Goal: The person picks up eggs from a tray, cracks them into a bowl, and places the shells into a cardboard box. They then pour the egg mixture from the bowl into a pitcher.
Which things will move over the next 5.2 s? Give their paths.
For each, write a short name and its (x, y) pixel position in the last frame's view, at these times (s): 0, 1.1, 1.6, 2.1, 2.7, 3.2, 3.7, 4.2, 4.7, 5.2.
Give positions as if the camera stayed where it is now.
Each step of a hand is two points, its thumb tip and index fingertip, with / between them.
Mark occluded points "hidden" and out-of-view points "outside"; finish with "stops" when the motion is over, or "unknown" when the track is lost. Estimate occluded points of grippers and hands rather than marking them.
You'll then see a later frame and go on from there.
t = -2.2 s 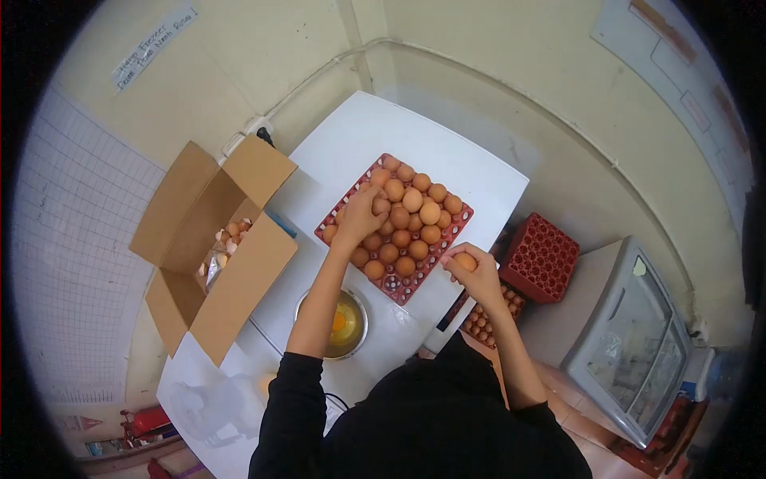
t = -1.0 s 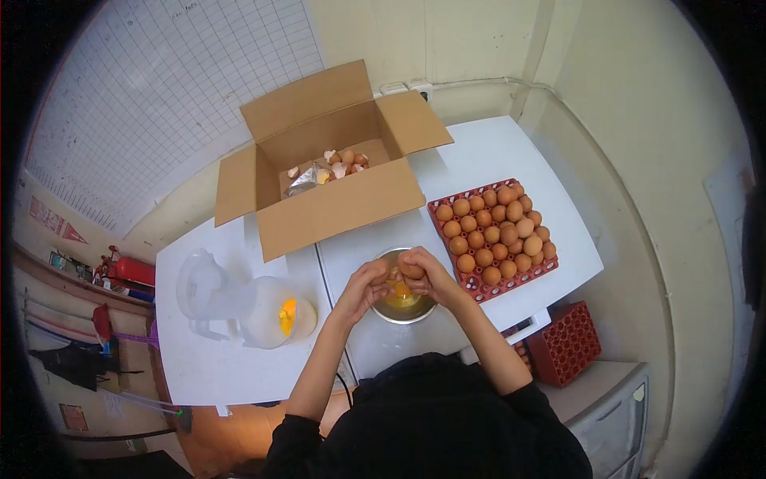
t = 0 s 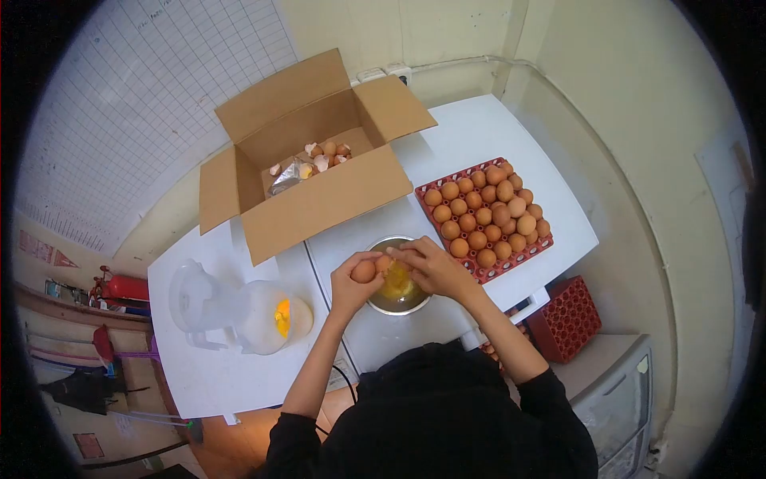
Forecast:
brown egg: (364, 271) (360, 242) (394, 262) (383, 261) (388, 264) (399, 268) (391, 269) (326, 148) hidden hidden
brown egg: (460, 248) (469, 240) (425, 238) (409, 258) (421, 267) (451, 257) (435, 263) (384, 156) (535, 225) (474, 256)
brown egg: (450, 230) (450, 230) (450, 230) (450, 230) (450, 230) (450, 230) (450, 230) (450, 230) (452, 229) (420, 236)
left hand: (382, 273)/(378, 257) (371, 229)/(372, 227) (384, 248)/(403, 253) (385, 257)/(391, 254) (383, 277)/(385, 260) (404, 281)/(410, 266) (390, 273)/(389, 261) (339, 172)/(336, 159) (460, 240)/(457, 215) (418, 228)/(426, 229)
right hand: (410, 273)/(394, 248) (462, 245)/(474, 235) (411, 249)/(412, 230) (389, 264)/(393, 252) (414, 276)/(401, 253) (437, 259)/(436, 238) (420, 267)/(420, 252) (369, 155)/(377, 147) (519, 215)/(521, 216) (466, 254)/(467, 246)

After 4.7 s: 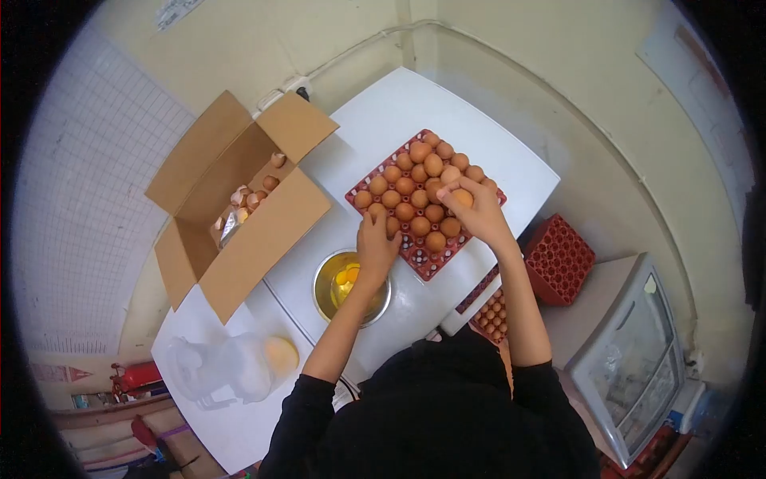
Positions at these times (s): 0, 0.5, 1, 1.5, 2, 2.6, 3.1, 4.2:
brown egg: (461, 199) (410, 250) (372, 256) (338, 276) (339, 283) (343, 289) (340, 283) hidden
brown egg: (389, 225) (354, 246) (329, 292) (340, 286) (319, 293) (323, 296) (324, 300) (295, 267)
left hand: (399, 234)/(386, 211) (345, 242)/(356, 239) (318, 299)/(317, 283) (322, 286)/(336, 280) (338, 292)/(325, 280) (342, 296)/(327, 289) (331, 300)/(319, 293) (295, 258)/(294, 251)
right hand: (439, 194)/(445, 192) (401, 251)/(403, 241) (366, 265)/(360, 239) (335, 284)/(326, 264) (332, 270)/(342, 275) (349, 297)/(336, 277) (362, 284)/(333, 278) (369, 212)/(359, 207)

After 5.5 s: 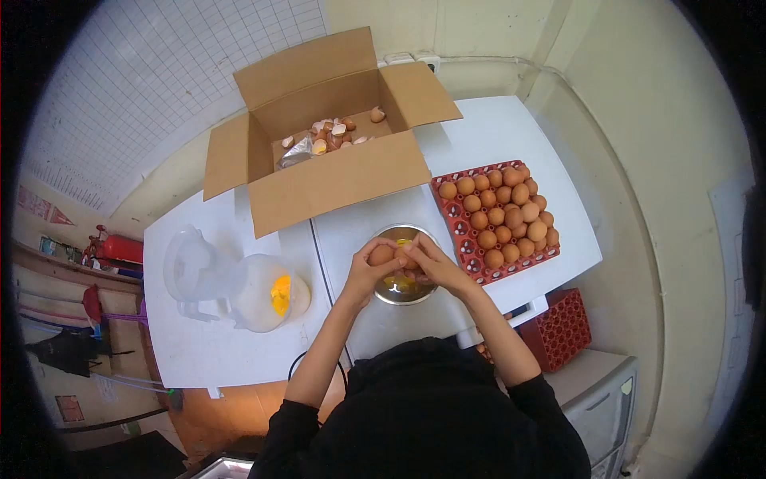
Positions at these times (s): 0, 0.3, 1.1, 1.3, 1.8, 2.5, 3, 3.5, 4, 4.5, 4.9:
brown egg: (381, 255) (380, 258) (325, 158) (309, 137) (353, 203) (401, 250) (401, 249) (393, 249) (398, 255) stops
brown egg: (407, 255) (408, 259) (391, 155) hidden hidden hidden hidden hidden hidden hidden hidden
brown egg: (448, 190) (448, 190) (448, 190) (448, 190) (449, 184) (437, 220) (436, 239) (424, 247) (423, 253) (431, 259) (438, 255)
left hand: (404, 262)/(397, 248) (401, 265)/(393, 252) (348, 155)/(340, 152) (326, 127)/(317, 127) (371, 201)/(364, 192) (395, 233)/(412, 239) (390, 231)/(413, 238) (393, 244)/(406, 238) (400, 261)/(395, 248) (389, 265)/(397, 244) (399, 264)/(399, 239)
right hand: (404, 247)/(409, 254) (411, 266)/(410, 253) (405, 159)/(397, 154) (438, 152)/(435, 143) (457, 195)/(451, 178) (441, 214)/(440, 210) (417, 248)/(430, 214) (426, 238)/(419, 242) (405, 264)/(410, 245) (418, 262)/(412, 242) (420, 255)/(418, 237)

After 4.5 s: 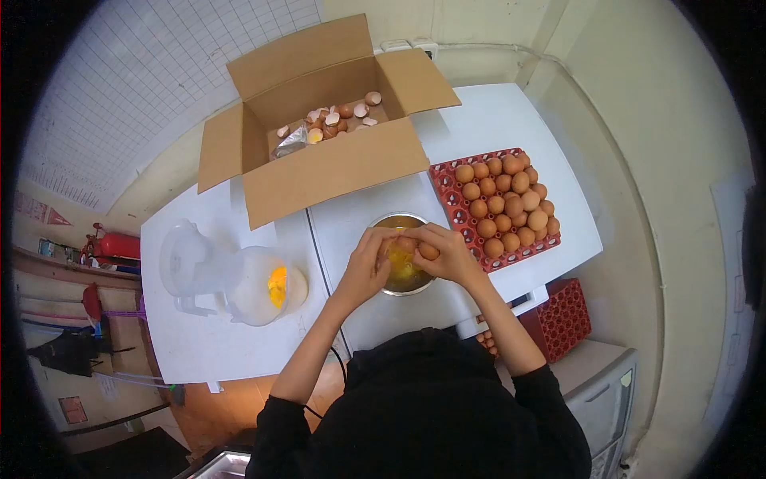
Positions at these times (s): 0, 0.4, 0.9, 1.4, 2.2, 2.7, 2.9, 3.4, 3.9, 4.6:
brown egg: (429, 249) (439, 244) (541, 243) (608, 339) (577, 236) (421, 238) (411, 230) (414, 246) (443, 223) hidden
brown egg: (513, 206) (513, 206) (513, 206) (516, 202) (427, 232) (389, 235) (389, 232) (388, 239) (383, 195) hidden
left hand: (386, 255)/(394, 233) (397, 253)/(396, 228) (377, 125)/(356, 93) (520, 214)/(519, 184) (418, 224)/(432, 227) (385, 230)/(399, 233) (387, 235)/(398, 237) (383, 260)/(387, 223) (386, 211)/(381, 182) (368, 265)/(359, 251)
right hand: (416, 251)/(409, 231) (418, 245)/(415, 225) (482, 237)/(481, 227) (546, 293)/(547, 294) (470, 232)/(480, 203) (400, 236)/(404, 216) (394, 240)/(396, 221) (414, 249)/(397, 227) (423, 228)/(420, 219) (434, 248)/(435, 243)

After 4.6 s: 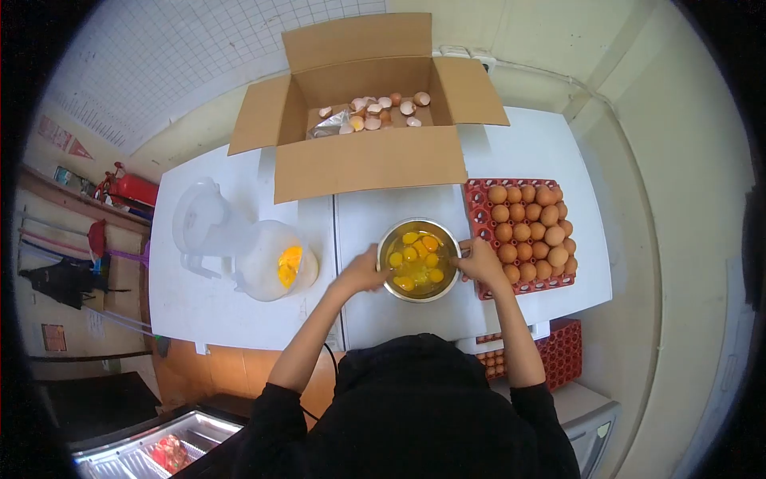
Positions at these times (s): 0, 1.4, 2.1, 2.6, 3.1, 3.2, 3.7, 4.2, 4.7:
steel bowl: (419, 260) (238, 215) (276, 194) (420, 251) stops
brown egg: hidden hidden (395, 260) (522, 318) (537, 335) (539, 336) (532, 309) (441, 263) (430, 259)
brown egg: (510, 274) (510, 274) (510, 274) (510, 274) (511, 274) (509, 273) (500, 268) (408, 261) (406, 258)
left hand: (385, 264)/(379, 249) (202, 248)/(186, 222) (237, 230)/(230, 209) (394, 264)/(388, 248) (518, 290)/(528, 270) (517, 289)/(527, 270) (514, 279)/(516, 253) (413, 251)/(425, 253) (408, 238)/(423, 247)
right hand: (453, 261)/(455, 257) (269, 207)/(275, 198) (378, 224)/(369, 244) (530, 306)/(520, 305) (539, 323)/(538, 321) (541, 325)/(540, 324) (534, 302)/(528, 297) (435, 267)/(443, 242) (433, 260)/(442, 237)

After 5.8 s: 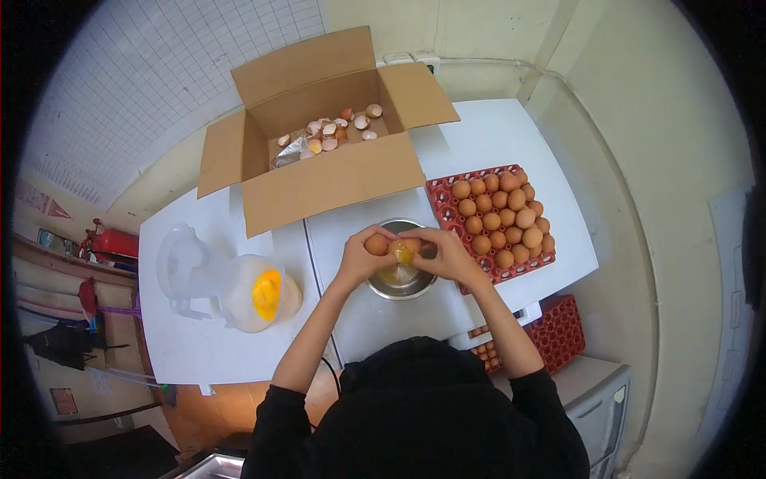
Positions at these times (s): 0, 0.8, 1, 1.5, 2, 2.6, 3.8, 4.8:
brown egg: (406, 247) (365, 100) hidden hidden hidden hidden hidden hidden
brown egg: (377, 244) (312, 106) (326, 132) (388, 239) (396, 251) (389, 249) (379, 259) (384, 235)
brown egg: (481, 244) (481, 244) (481, 244) (484, 243) (430, 235) (418, 247) (410, 248) hidden
left hand: (396, 256)/(391, 242) (328, 104)/(320, 100) (346, 121)/(342, 123) (392, 236)/(398, 226) (388, 236)/(406, 238) (392, 244)/(400, 238) (387, 261)/(395, 249) (395, 220)/(397, 216)
right hand: (415, 258)/(408, 238) (398, 110)/(391, 110) (463, 193)/(459, 182) (493, 249)/(491, 234) (437, 226)/(424, 225) (419, 226)/(410, 238) (424, 256)/(413, 231) (483, 232)/(474, 217)

